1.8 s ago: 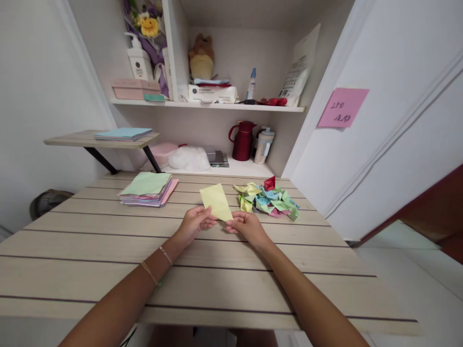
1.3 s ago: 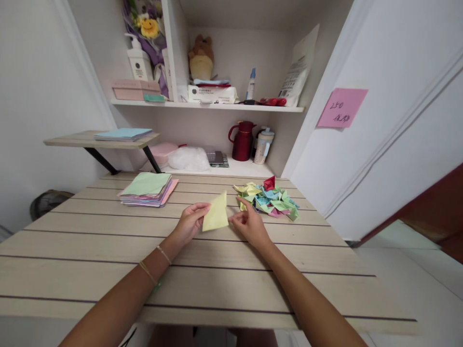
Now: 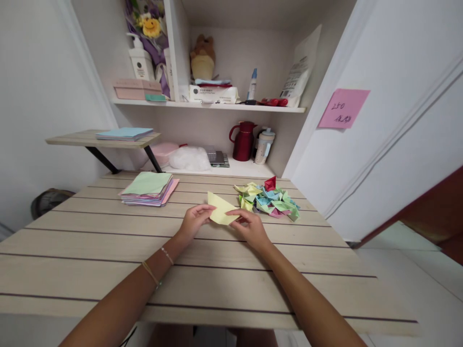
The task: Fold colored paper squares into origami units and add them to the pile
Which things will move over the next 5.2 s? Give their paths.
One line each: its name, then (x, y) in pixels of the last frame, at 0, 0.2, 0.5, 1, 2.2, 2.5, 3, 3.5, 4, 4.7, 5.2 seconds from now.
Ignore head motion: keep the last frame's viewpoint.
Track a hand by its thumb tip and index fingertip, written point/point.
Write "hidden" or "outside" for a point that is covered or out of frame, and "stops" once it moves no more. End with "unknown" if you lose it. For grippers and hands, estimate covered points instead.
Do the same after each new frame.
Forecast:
yellow origami paper: (221, 210) (223, 209) (224, 209) (225, 209) (224, 218) (225, 218) (225, 218) (227, 225) (227, 236) (228, 239) (218, 231)
left hand: (214, 213)/(214, 208) (221, 225)/(219, 215) (222, 223)/(219, 221) (222, 220)/(217, 210) (220, 218)/(220, 215) (219, 217)/(220, 215) (219, 217)/(220, 215) (220, 218)/(222, 222) (221, 219)/(228, 228) (222, 226)/(228, 227) (219, 219)/(216, 212)
right hand: (231, 223)/(227, 217) (232, 219)/(231, 218) (230, 220)/(233, 218) (232, 217)/(234, 210) (229, 222)/(229, 225) (229, 222)/(229, 223) (230, 219)/(228, 219) (229, 225)/(225, 224) (230, 225)/(230, 229) (230, 231)/(221, 226) (230, 238)/(222, 222)

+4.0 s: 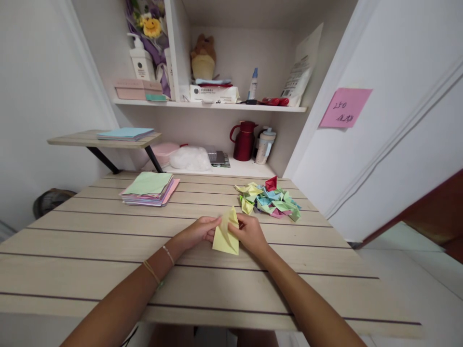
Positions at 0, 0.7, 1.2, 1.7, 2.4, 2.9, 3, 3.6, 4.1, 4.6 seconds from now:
yellow origami paper: (227, 236) (229, 239) (219, 231) (223, 219) (227, 225) (230, 213) (228, 214) (227, 220) (222, 224) (230, 228)
left hand: (222, 219)/(229, 228) (222, 226)/(228, 227) (219, 219)/(217, 212) (221, 234)/(222, 214) (222, 229)/(222, 220) (219, 219)/(220, 215) (218, 217)/(218, 213) (223, 230)/(224, 217) (218, 215)/(217, 213) (224, 226)/(223, 221)
right hand: (230, 225)/(231, 230) (230, 231)/(221, 226) (231, 238)/(223, 223) (231, 230)/(229, 213) (234, 218)/(233, 217) (239, 214)/(240, 206) (235, 218)/(235, 208) (237, 215)/(234, 213) (232, 221)/(229, 218) (230, 221)/(232, 213)

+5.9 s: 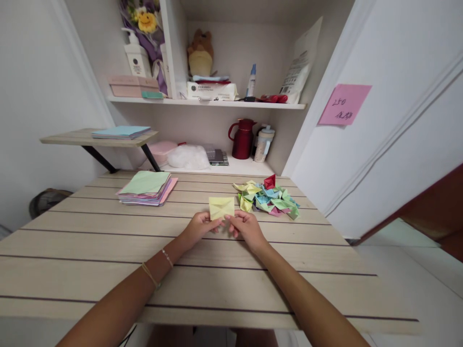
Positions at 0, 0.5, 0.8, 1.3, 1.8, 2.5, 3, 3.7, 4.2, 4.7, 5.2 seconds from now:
yellow origami paper: (221, 208) (217, 216) (221, 216) (222, 219) (224, 217) (218, 228) (223, 218) (225, 223) (226, 229) (219, 228) (222, 220)
left hand: (222, 221)/(222, 221) (216, 218)/(215, 213) (218, 223)/(213, 214) (218, 219)/(217, 218) (217, 221)/(222, 219) (220, 225)/(220, 213) (219, 219)/(218, 218) (221, 223)/(217, 221) (220, 221)/(220, 221) (216, 220)/(215, 208) (220, 221)/(219, 217)
right hand: (227, 218)/(226, 221) (230, 218)/(227, 216) (232, 220)/(230, 215) (234, 213)/(236, 211) (236, 212)/(235, 209) (229, 227)/(225, 222) (231, 216)/(227, 212) (229, 225)/(225, 222) (230, 225)/(219, 220) (226, 234)/(218, 223) (227, 225)/(222, 216)

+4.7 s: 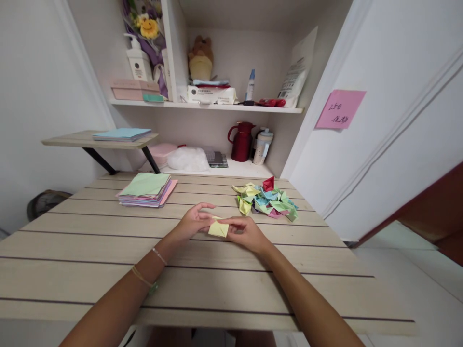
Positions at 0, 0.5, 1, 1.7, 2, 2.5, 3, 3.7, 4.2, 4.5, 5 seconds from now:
yellow origami paper: (218, 229) (221, 222) (222, 225) (222, 223) (221, 231) (218, 217) (217, 225) (223, 222) (225, 225) (223, 225) (217, 225)
left hand: (216, 221)/(214, 210) (219, 223)/(218, 219) (220, 228)/(218, 226) (219, 222)/(220, 212) (220, 224)/(218, 220) (214, 215)/(210, 213) (220, 226)/(220, 224) (224, 226)/(221, 228) (224, 225)/(227, 228) (225, 228)/(227, 227) (221, 229)/(221, 226)
right hand: (226, 235)/(218, 224) (227, 227)/(222, 218) (226, 226)/(225, 223) (228, 221)/(222, 213) (225, 224)/(221, 220) (225, 223)/(224, 221) (222, 227)/(220, 219) (226, 221)/(224, 219) (228, 219)/(224, 215) (227, 220)/(225, 212) (219, 229)/(216, 219)

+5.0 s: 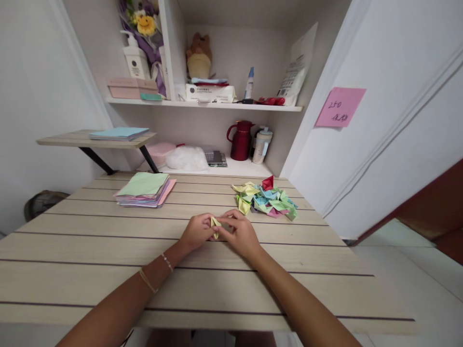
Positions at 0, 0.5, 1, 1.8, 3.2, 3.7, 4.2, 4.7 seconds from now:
yellow origami paper: (216, 226) (221, 219) (222, 220) (220, 226) (219, 224) (219, 222) (218, 221) (223, 215)
left hand: (220, 229)/(220, 225) (219, 222)/(220, 212) (220, 225)/(216, 220) (219, 226)/(218, 222) (218, 226)/(219, 222) (216, 220)/(214, 213) (216, 215)/(217, 214) (219, 223)/(220, 213)
right hand: (218, 229)/(215, 219) (229, 219)/(222, 211) (225, 224)/(223, 216) (227, 225)/(222, 221) (224, 224)/(222, 223) (226, 222)/(222, 223) (225, 224)/(222, 224) (228, 217)/(227, 217)

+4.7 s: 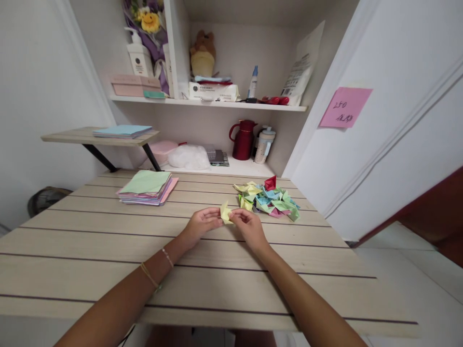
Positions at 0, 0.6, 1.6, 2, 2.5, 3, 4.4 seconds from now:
yellow origami paper: (226, 214) (224, 219) (226, 220) (220, 225) (217, 218) (222, 217) (264, 202)
left hand: (222, 221)/(222, 212) (222, 222)/(222, 214) (223, 227)/(223, 214) (223, 230)/(219, 223) (219, 218)/(215, 217) (219, 216)/(217, 214) (191, 196)/(191, 193)
right hand: (231, 216)/(229, 216) (228, 220)/(227, 221) (231, 218)/(228, 220) (224, 226)/(221, 224) (219, 230)/(220, 219) (228, 219)/(228, 220) (273, 198)/(273, 203)

